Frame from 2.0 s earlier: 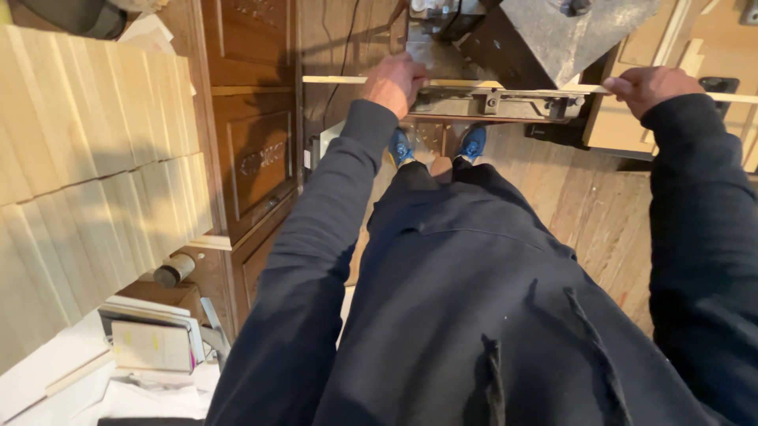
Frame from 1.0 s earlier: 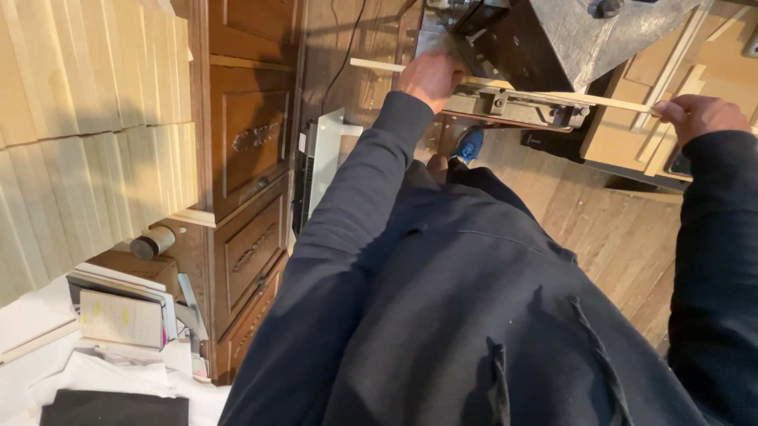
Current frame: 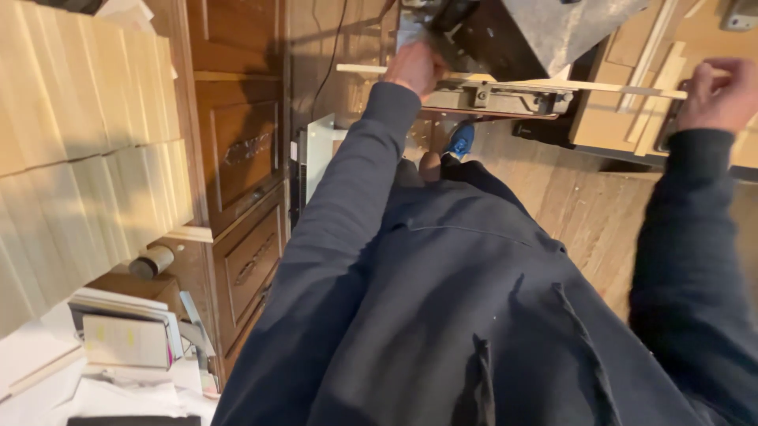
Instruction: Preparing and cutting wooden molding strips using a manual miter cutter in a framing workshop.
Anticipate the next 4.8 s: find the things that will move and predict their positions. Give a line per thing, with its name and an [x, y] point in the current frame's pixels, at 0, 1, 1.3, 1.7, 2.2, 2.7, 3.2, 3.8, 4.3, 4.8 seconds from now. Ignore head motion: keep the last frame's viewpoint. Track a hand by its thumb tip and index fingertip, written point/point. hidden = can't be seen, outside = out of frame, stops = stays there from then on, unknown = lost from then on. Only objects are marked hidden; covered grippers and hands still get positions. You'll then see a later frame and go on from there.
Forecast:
long thin wooden molding strip: [557, 84] [593, 67] [598, 60] [604, 52] [609, 57] [620, 60] [636, 52] [652, 55] [660, 54] [661, 53]
short wooden piece: hidden [455, 116] [454, 85] [459, 60] [458, 45] [452, 60] [460, 53] [464, 58] stops
left hand: [439, 65]/[445, 65] [462, 83]/[457, 58] [450, 95]/[444, 74] [449, 65]/[441, 54] [445, 54]/[439, 42] [439, 46]/[443, 44] [446, 54]/[448, 50] [448, 58]/[451, 53] stops
right hand: [691, 80]/[694, 80] [467, 115]/[471, 99] [465, 89]/[473, 77] [477, 99]/[481, 82] [469, 98]/[471, 55] [469, 108]/[470, 56] [472, 101]/[477, 54] [595, 85]/[595, 84] [593, 85]/[596, 77] [590, 85]/[593, 77]

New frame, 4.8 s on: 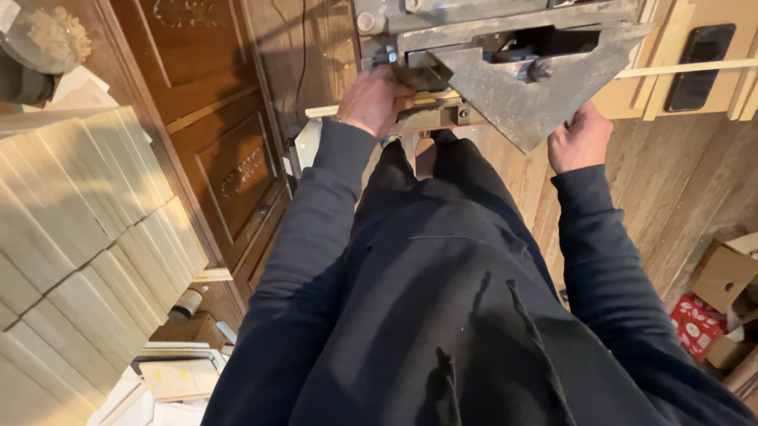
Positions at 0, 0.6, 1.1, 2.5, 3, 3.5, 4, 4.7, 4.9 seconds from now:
long thin wooden molding strip: [623, 73] [606, 67] [611, 76] [588, 87] [584, 86] [581, 89] [582, 86] [577, 90] [623, 92]
left hand: [406, 102]/[411, 95] [402, 94]/[413, 87] [400, 101]/[416, 83] [421, 106]/[415, 96] stops
right hand: [555, 109]/[559, 98] [558, 104]/[561, 105] [555, 83]/[554, 72] [640, 66]/[635, 90] [641, 65]/[632, 90] [639, 66]/[636, 88] [659, 54]/[645, 74] [587, 91]/[592, 79] [555, 94]/[544, 85]

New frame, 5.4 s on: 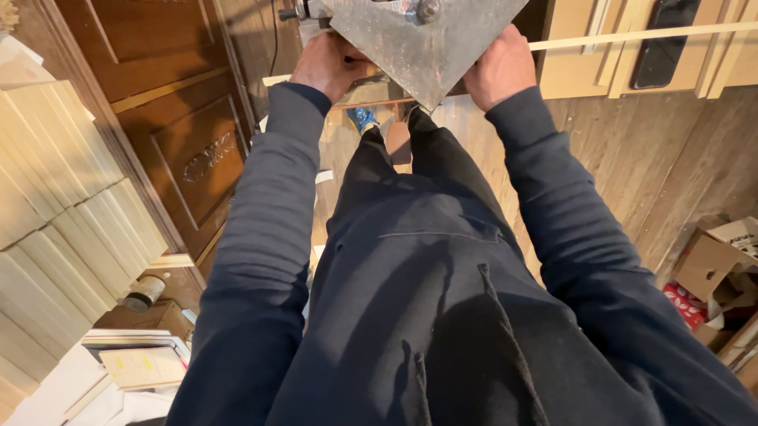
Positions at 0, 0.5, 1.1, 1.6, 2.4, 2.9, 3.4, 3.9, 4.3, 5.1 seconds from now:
long thin wooden molding strip: [554, 44] [559, 44] [548, 42] [545, 40] [541, 44] [541, 33] [542, 21] [552, 12] stops
short wooden piece: hidden hidden hidden [377, 67] [386, 65] [386, 47] stops
left hand: [371, 67]/[372, 57] [372, 64]/[370, 50] [372, 67]/[369, 56] [370, 66]/[368, 53] [374, 67]/[370, 59] [372, 54]/[367, 44] [372, 52]/[367, 41] stops
right hand: [464, 51]/[463, 33] [462, 58]/[462, 39] [458, 64]/[459, 48] [456, 67]/[459, 47] [461, 60]/[464, 34] [471, 52]/[477, 39] [464, 43]/[468, 25] stops

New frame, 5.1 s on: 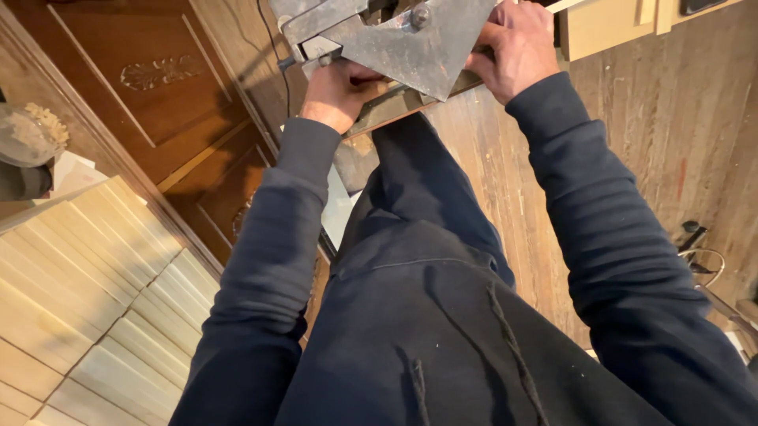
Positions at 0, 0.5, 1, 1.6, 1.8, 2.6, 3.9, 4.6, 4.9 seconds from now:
right hand: [470, 63]/[474, 50] [473, 57]/[468, 44] [466, 59]/[465, 41] [474, 61]/[466, 46] [476, 61]/[467, 48] [477, 60]/[468, 43] [480, 59]/[471, 45] [486, 56]/[476, 41] [477, 62]/[475, 47]

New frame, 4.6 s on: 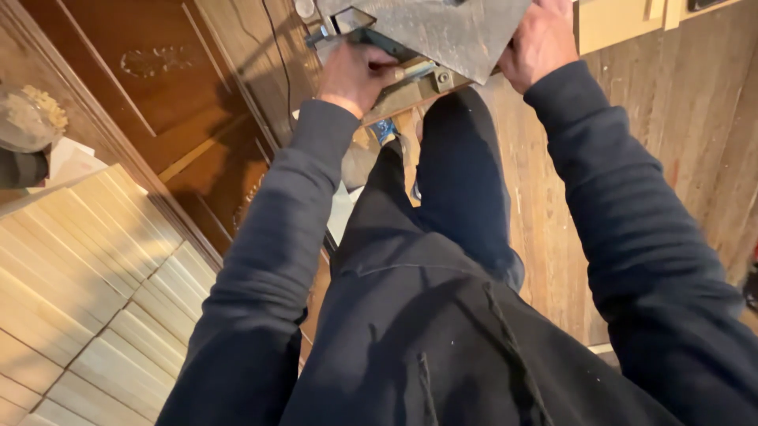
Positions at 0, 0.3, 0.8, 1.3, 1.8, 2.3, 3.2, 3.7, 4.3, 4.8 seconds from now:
long thin wooden molding strip: hidden [581, 3] hidden hidden hidden [589, 12] [705, 11] [700, 6] outside [606, 11]
short wooden piece: [411, 66] [412, 76] [413, 62] [412, 64] [417, 65] [417, 73] [426, 78] stops
left hand: [399, 70]/[391, 60] [397, 73]/[389, 62] [400, 70]/[390, 61] [398, 70]/[388, 61] [402, 71]/[392, 62] [404, 77]/[398, 68] [415, 85]/[406, 77] stops
right hand: [501, 44]/[491, 27] [490, 50]/[489, 34] [500, 45]/[497, 28] [497, 45]/[497, 28] [506, 37]/[506, 32] [495, 43]/[492, 18] [555, 35]/[556, 18] [553, 25]/[554, 2] [555, 23]/[559, 1] [460, 107]/[460, 61]

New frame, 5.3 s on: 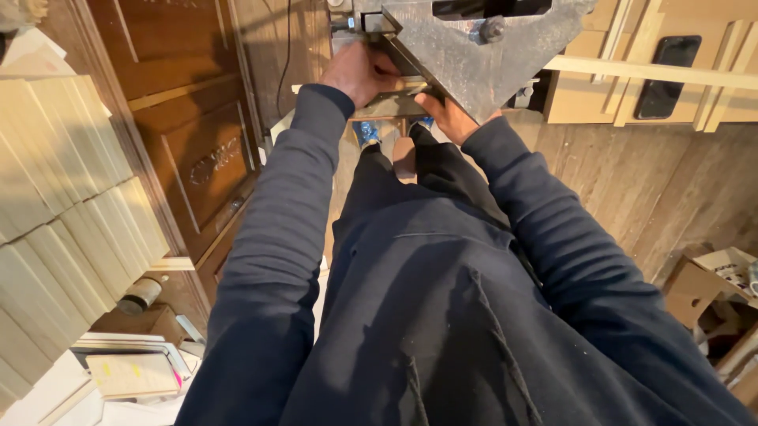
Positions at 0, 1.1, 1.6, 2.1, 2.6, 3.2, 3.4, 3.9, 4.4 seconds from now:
long thin wooden molding strip: [571, 64] [572, 61] [571, 59] [589, 61] [603, 62] [664, 71] [551, 71] [540, 100] [529, 107]
right hand: [419, 97]/[430, 79] [421, 95]/[428, 79] [421, 95]/[427, 76] [522, 80]/[519, 62] [513, 45]/[524, 34] [546, 62]/[552, 46] [569, 65]/[566, 60] [570, 106]/[575, 99] [546, 109]/[558, 98]

